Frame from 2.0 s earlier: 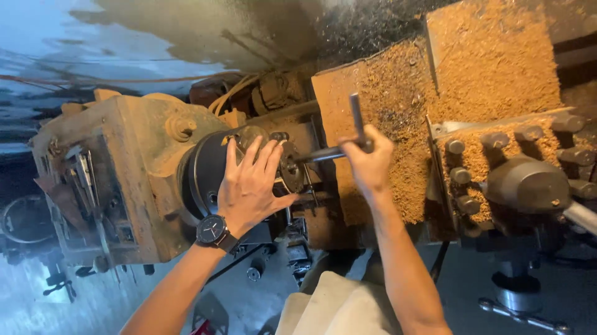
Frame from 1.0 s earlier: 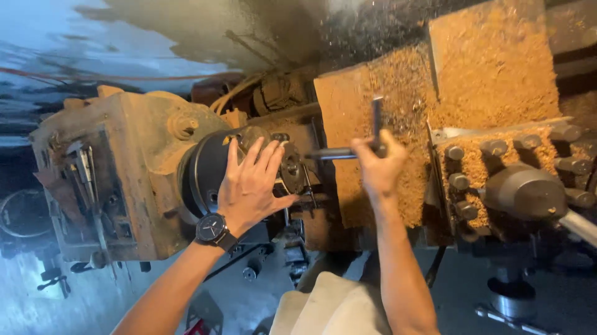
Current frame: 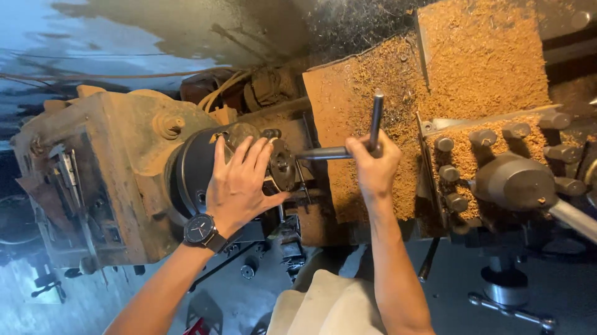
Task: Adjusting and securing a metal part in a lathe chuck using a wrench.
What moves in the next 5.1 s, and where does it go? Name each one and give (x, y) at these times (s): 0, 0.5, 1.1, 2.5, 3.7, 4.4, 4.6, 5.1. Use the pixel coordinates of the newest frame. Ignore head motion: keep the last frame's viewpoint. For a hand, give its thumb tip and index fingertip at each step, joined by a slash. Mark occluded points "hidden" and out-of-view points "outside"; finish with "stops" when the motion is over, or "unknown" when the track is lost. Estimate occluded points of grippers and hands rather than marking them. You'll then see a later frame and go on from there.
steel T-handle chuck wrench: (354, 152) (361, 209) (325, 282) (351, 147) (343, 156) (336, 143) (356, 149) (344, 169)
left hand: (287, 197)/(267, 143) (285, 201)/(265, 144) (207, 189)/(193, 171) (282, 196)/(262, 145) (284, 197)/(264, 147) (282, 199)/(262, 146) (283, 197)/(262, 147) (285, 203)/(265, 143)
right hand: (353, 140)/(360, 150) (357, 201)/(365, 208) (322, 278)/(328, 283) (348, 134)/(354, 143) (338, 145)/(344, 154) (338, 132)/(345, 142) (355, 133)/(363, 147) (338, 158)/(345, 166)

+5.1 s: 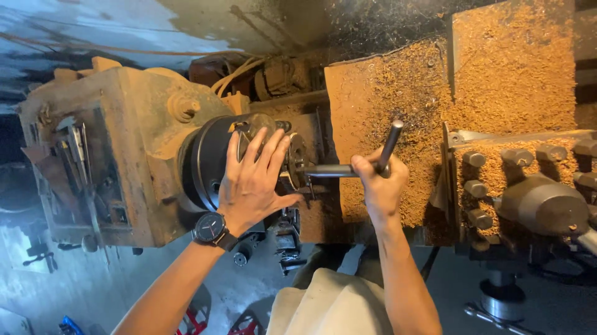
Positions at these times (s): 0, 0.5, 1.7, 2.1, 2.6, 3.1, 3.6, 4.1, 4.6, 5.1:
steel T-handle chuck wrench: (362, 170) (372, 164) (369, 170) (353, 145) (364, 168) (355, 142) (370, 166) (350, 139) (366, 172) (353, 160)
right hand: (357, 158)/(364, 167) (368, 150)/(373, 159) (371, 157)/(374, 167) (351, 130)/(359, 144) (361, 155)/(367, 163) (352, 128)/(355, 134) (368, 151)/(374, 161) (351, 127)/(356, 133) (369, 159)/(375, 169) (353, 150)/(358, 161)

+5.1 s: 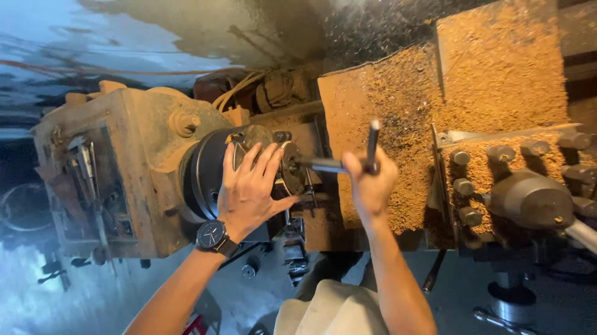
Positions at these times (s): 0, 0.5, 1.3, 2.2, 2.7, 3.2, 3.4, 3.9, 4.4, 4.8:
steel T-handle chuck wrench: (352, 167) (335, 209) (299, 204) stops
left hand: (296, 201)/(279, 146) (293, 201)/(271, 152) (256, 289)/(251, 282) (198, 289)/(180, 283) (284, 205)/(269, 160) (286, 206)/(268, 162) (286, 206)/(267, 162) (288, 205)/(267, 162) (286, 208)/(267, 162) (297, 205)/(278, 171)
right hand: (347, 155)/(353, 167) (314, 233)/(318, 227) (264, 247)/(265, 243) (262, 234)/(262, 214) (309, 177)/(310, 162) (291, 179)/(290, 164) (294, 178)/(290, 165) (293, 178)/(293, 165) (295, 175)/(298, 167) (322, 159)/(325, 156)

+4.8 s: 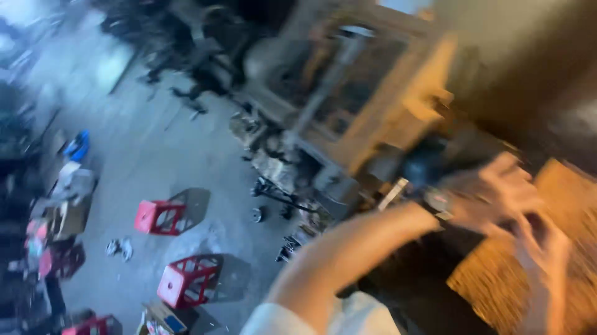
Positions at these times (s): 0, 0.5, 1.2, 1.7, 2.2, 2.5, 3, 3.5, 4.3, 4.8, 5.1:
steel T-handle chuck wrench: (398, 222) (398, 222) (398, 222) (398, 222) (396, 228) (395, 231) (370, 241) (383, 300) (554, 275) (561, 268) (567, 259)

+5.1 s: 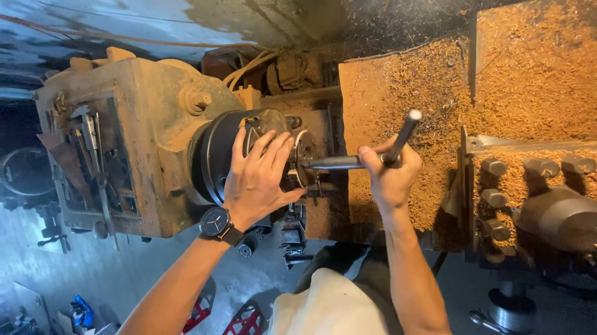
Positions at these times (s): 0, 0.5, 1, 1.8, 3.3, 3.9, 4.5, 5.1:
steel T-handle chuck wrench: (368, 162) (397, 156) (371, 165) (389, 170) (371, 140) (370, 176) (379, 177) (385, 148)
right hand: (367, 146)/(374, 154) (383, 142)/(390, 150) (368, 151)/(377, 160) (377, 158)/(383, 164) (371, 129)/(381, 139) (382, 163)/(389, 172) (386, 157)/(393, 168) (379, 132)/(388, 145)

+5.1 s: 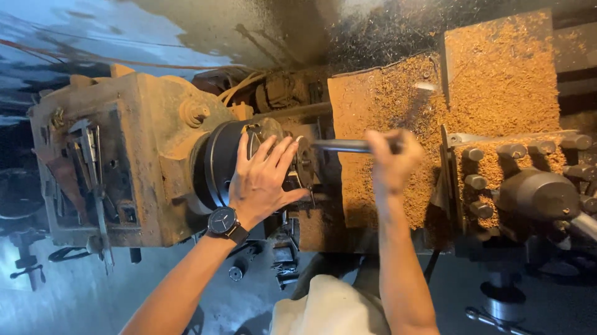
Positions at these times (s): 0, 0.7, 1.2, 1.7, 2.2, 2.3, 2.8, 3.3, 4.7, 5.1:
steel T-handle chuck wrench: (375, 146) (364, 167) (376, 155) (365, 160) (383, 216) (387, 219) (380, 151) (361, 143) (365, 175) (375, 147)
left hand: (307, 195)/(294, 139) (308, 196)/(294, 137) (306, 193)/(294, 141) (306, 194)/(292, 135) (255, 153)/(240, 115) (259, 155)/(247, 119) (304, 197)/(291, 142) (306, 190)/(295, 139) stops
right hand: (369, 133)/(377, 145) (377, 153)/(382, 163) (365, 145)/(374, 153) (368, 153)/(372, 160) (381, 204)/(390, 214) (385, 207)/(393, 217) (374, 137)/(382, 147) (362, 131)/(369, 140) (367, 160)/(373, 170) (368, 135)/(375, 146)

